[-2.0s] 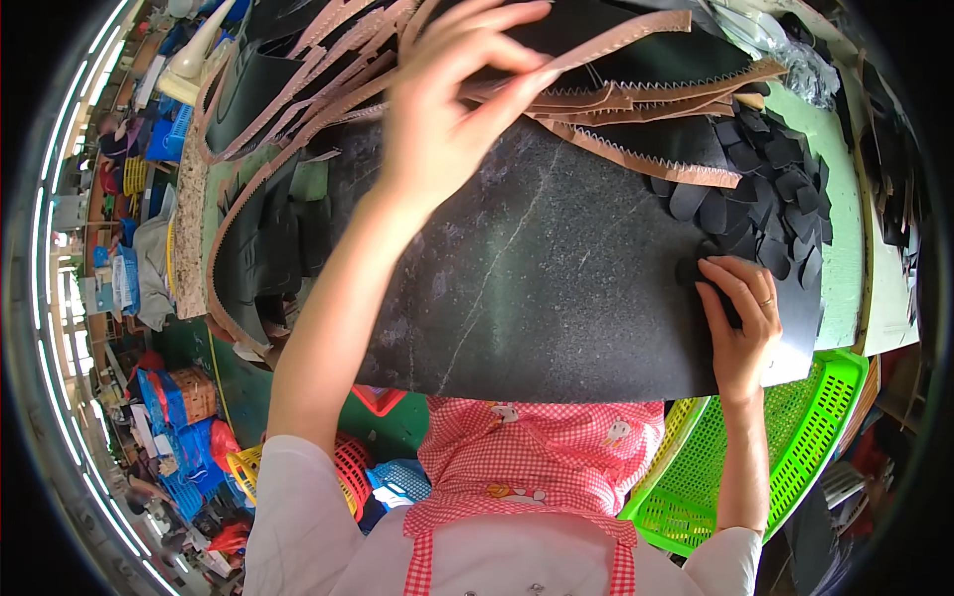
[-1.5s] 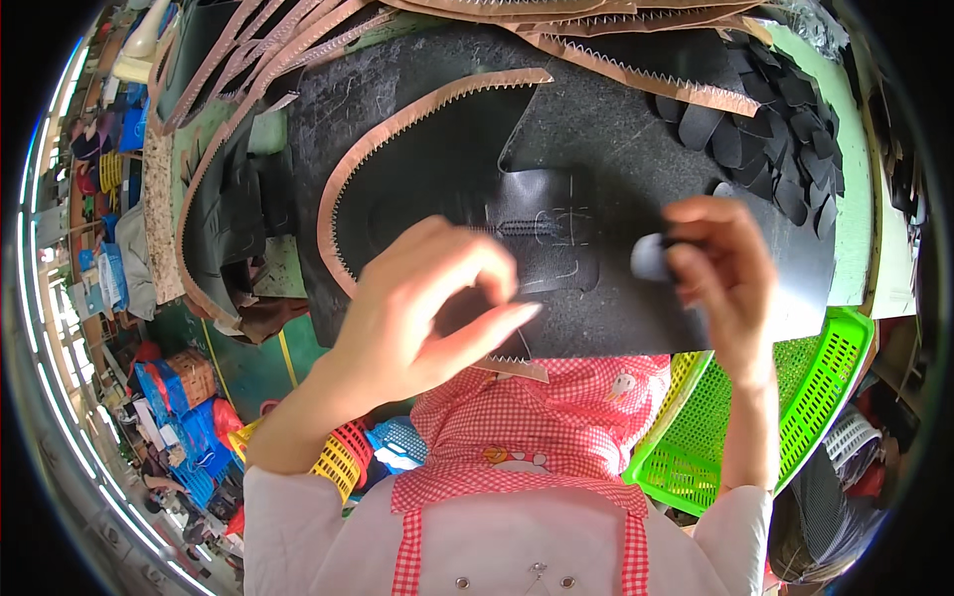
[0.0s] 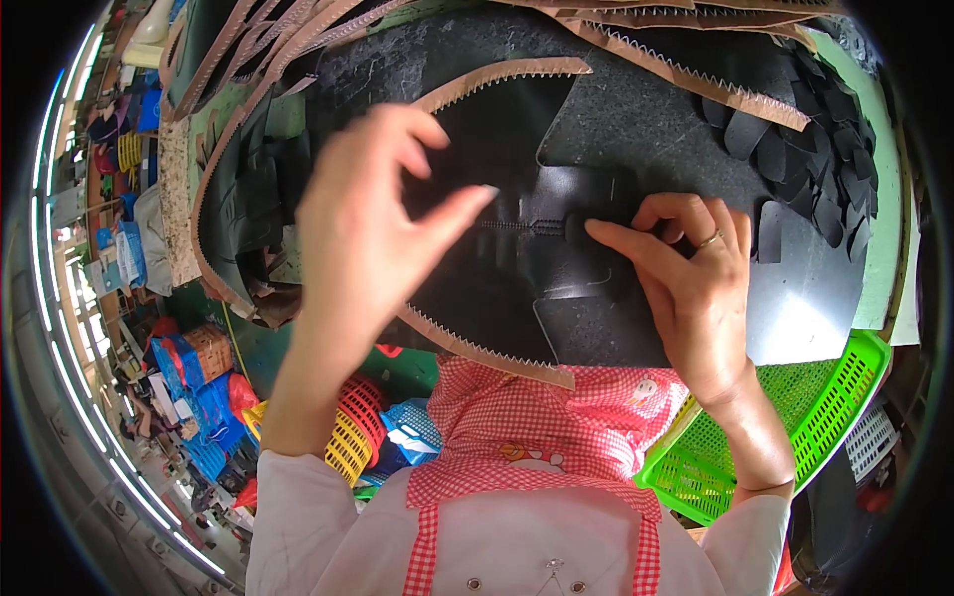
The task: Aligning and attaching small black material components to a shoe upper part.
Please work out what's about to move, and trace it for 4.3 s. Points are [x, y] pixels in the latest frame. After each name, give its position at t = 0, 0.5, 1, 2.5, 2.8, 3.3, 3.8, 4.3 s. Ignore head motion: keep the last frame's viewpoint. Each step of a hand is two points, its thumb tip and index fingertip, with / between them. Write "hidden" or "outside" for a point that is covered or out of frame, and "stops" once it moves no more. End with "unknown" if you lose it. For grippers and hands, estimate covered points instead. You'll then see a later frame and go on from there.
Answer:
black shoe upper with tan trim: [484, 231] [240, 241] [234, 181] stops
black shoe upper with tan trim: hidden outside outside [568, 181] [568, 181] [568, 181] [568, 181] [558, 238]
small black tab: hidden [774, 220] [777, 241] [651, 340] [639, 334] [635, 324] [641, 321] [630, 299]
left hand: [470, 186]/[428, 146] [161, 266]/[143, 255] outside [637, 326]/[629, 317] [630, 316]/[622, 303] [630, 310]/[620, 294] [631, 311]/[627, 290] [516, 166]/[500, 125]
right hand: [635, 263]/[613, 231] [779, 240]/[794, 216] [780, 239]/[784, 222] [673, 354]/[679, 344] [686, 385]/[688, 359] [689, 381]/[694, 367] [658, 333]/[673, 328] [650, 341]/[648, 326]

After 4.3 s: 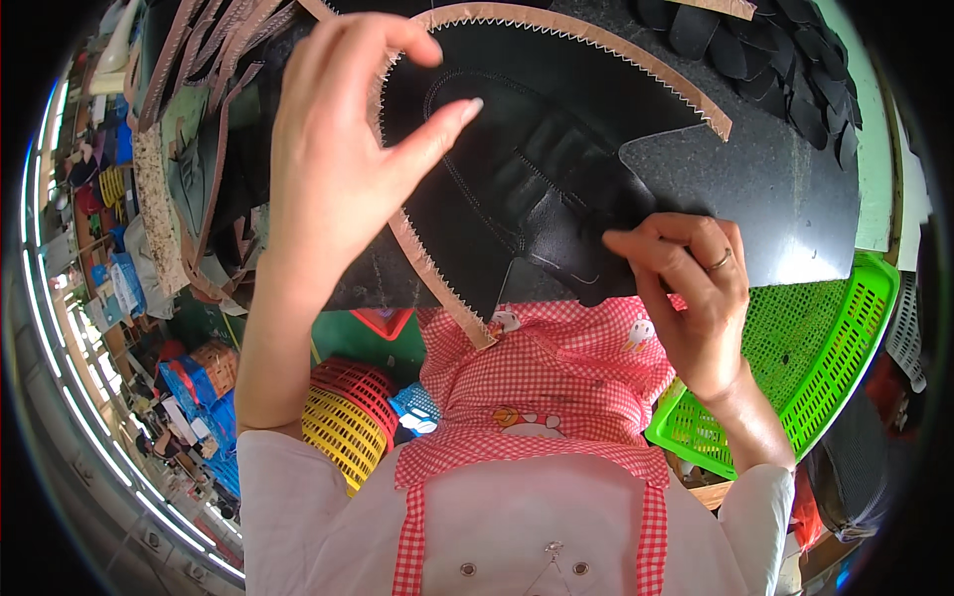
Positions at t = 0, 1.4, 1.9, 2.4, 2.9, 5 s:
black shoe upper with tan trim: [514, 171] [518, 114] [523, 175] [199, 202] stops
black shoe upper with tan trim: hidden hidden outside outside [450, 153] [427, 148]
small black tab: hidden hidden hidden [731, 55] [757, 114] [570, 170]
left hand: [452, 101]/[423, 60] [570, 238]/[571, 192] [411, 140]/[377, 97] [396, 115]/[440, 27] [521, 341]/[511, 324] [469, 315]/[500, 251]
right hand: [634, 270]/[626, 251] [636, 241]/[633, 219] [654, 253]/[634, 227] [706, 58]/[724, 45] [776, 129]/[780, 126] [657, 177]/[610, 139]

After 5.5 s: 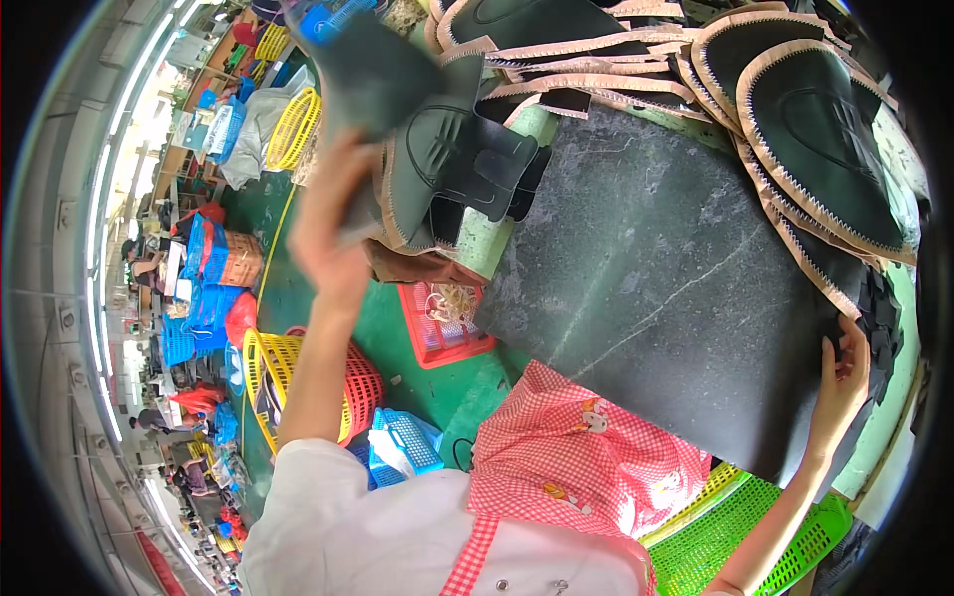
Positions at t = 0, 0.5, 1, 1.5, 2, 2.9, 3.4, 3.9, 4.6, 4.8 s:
black shoe upper with tan trim: [365, 89] [426, 144] stops
black shoe upper with tan trim: [820, 142] [820, 142] [812, 142] [677, 254] [677, 278] [677, 278] [677, 278] [660, 279] stops
small black tab: hidden [816, 372] [804, 374] [816, 370] [703, 406] [700, 368] [695, 354] [698, 340] [706, 347] [706, 347]
left hand: [354, 200]/[368, 156] [730, 234]/[786, 157] [767, 157]/[800, 151] [618, 355]/[660, 344] [691, 393]/[688, 378] [693, 356]/[684, 354] [625, 382]/[653, 340] [613, 399]/[656, 366] unknown
right hand: [833, 342]/[843, 323] [810, 375]/[815, 369] [805, 381]/[811, 367] [813, 380]/[815, 367] [711, 413]/[732, 397] [733, 380]/[736, 364] [709, 390]/[709, 366] [717, 364]/[728, 327] [720, 357]/[730, 344] [721, 357]/[729, 347]

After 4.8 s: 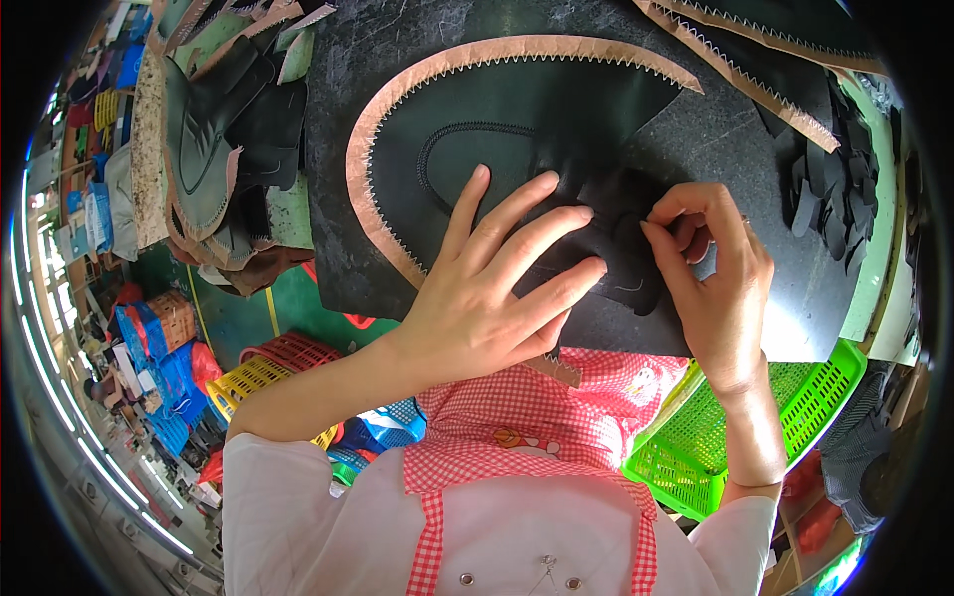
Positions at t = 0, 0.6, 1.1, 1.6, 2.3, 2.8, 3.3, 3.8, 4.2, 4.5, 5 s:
black shoe upper with tan trim: [514, 161] [532, 198] [203, 159] [233, 150] hidden hidden hidden hidden hidden hidden hidden
stack of black shoe uppers: [227, 179] [227, 179] [227, 179] [248, 166] [254, 123] [437, 187] [820, 393] [734, 351] [765, 398] stops
black shoe upper with tan trim: hidden outside outside outside outside outside outside outside outside outside [480, 194]
left hand: [543, 307]/[595, 269] [401, 306]/[432, 239] [213, 216]/[191, 166] [185, 140]/[211, 137] [260, 235]/[244, 185] [243, 111]/[242, 68] [740, 404]/[807, 346] unknown
right hand: [657, 229]/[664, 216] [732, 250]/[719, 240] [551, 223]/[530, 133] [254, 185]/[304, 186] [317, 306]/[306, 225] [608, 225]/[586, 143] [797, 424]/[808, 392] [742, 387]/[766, 392] [824, 325]/[828, 311] [769, 196]/[792, 171] [811, 217]/[815, 200]

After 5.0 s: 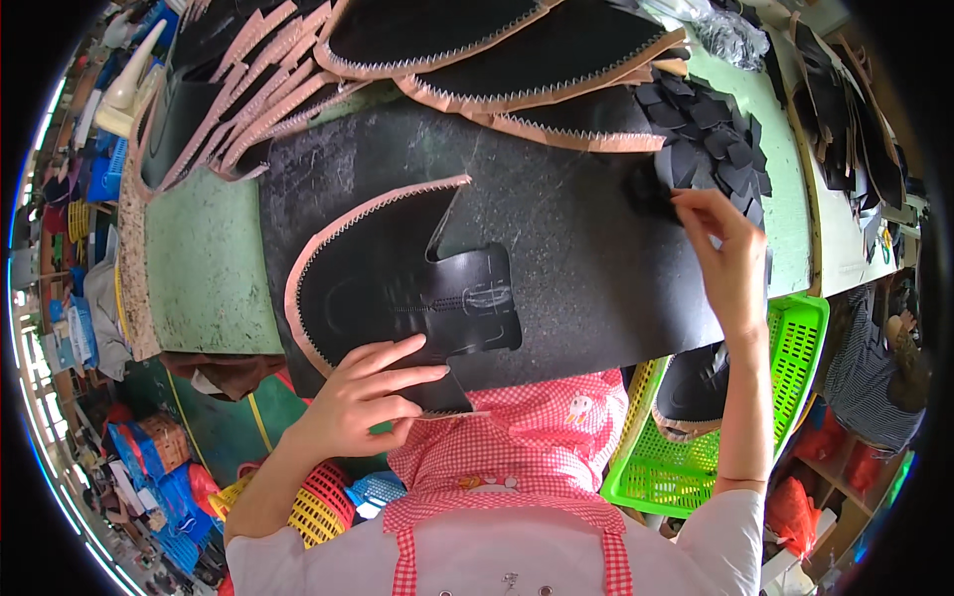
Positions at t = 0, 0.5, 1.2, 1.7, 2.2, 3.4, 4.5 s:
small black tab: [663, 182] [595, 308] [500, 365] [502, 308] [502, 313] [496, 308] [495, 301]
left hand: [408, 414]/[403, 415] [541, 373]/[550, 335] [480, 380]/[466, 377] [487, 306]/[474, 313] [492, 311]/[474, 313] [370, 282]/[344, 213] [482, 327]/[464, 272]
right hand: [684, 213]/[682, 197] [599, 315]/[615, 289] [554, 362]/[543, 348] [557, 283]/[546, 268] [552, 291]/[540, 276] [538, 327]/[505, 302] [509, 295]/[510, 287]

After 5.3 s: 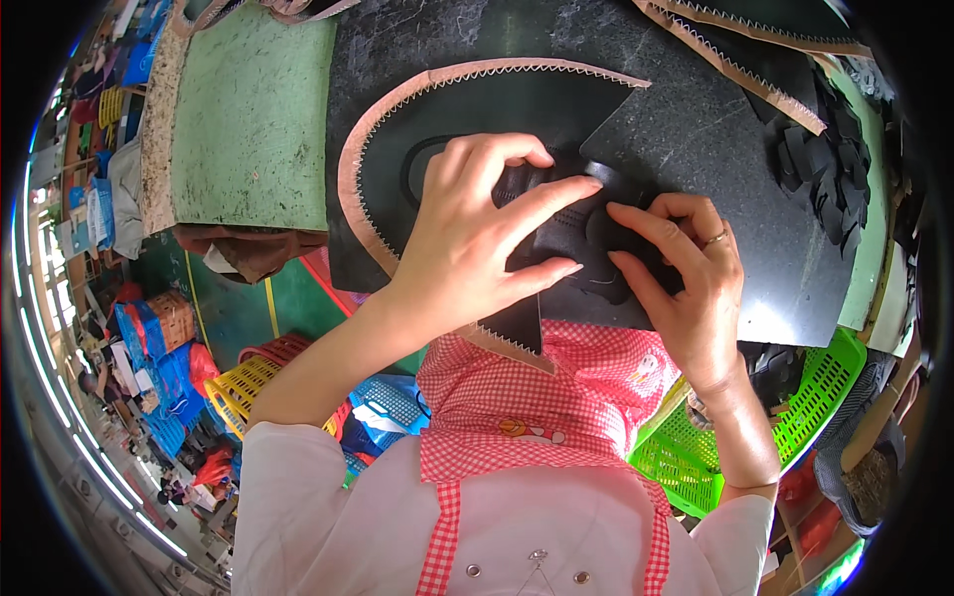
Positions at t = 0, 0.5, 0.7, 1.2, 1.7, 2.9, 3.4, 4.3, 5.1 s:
black shoe upper with tan trim: [484, 171] [492, 191] [397, 167] [235, 123] stops
black shoe upper with tan trim: hidden hidden outside outside [594, 50] [596, 64] [566, 40] [537, 147] [534, 140]
black shoe upper with tan trim: hidden hidden hidden hidden outside [578, 167] [576, 135] [575, 20] [575, 20]
small black tab: hidden hidden hidden [791, 167] [807, 165] hidden hidden [643, 241] [642, 239]
left hand: [554, 260]/[584, 187] [434, 157]/[394, 87] [298, 142]/[276, 123] unknown
right hand: [625, 260]/[620, 214] [627, 272]/[611, 233] [720, 213]/[722, 193] [796, 181]/[806, 173] [799, 204]/[809, 203] [635, 272]/[647, 256] [635, 240]/[650, 228] [705, 238]/[704, 220] [683, 246]/[686, 226]

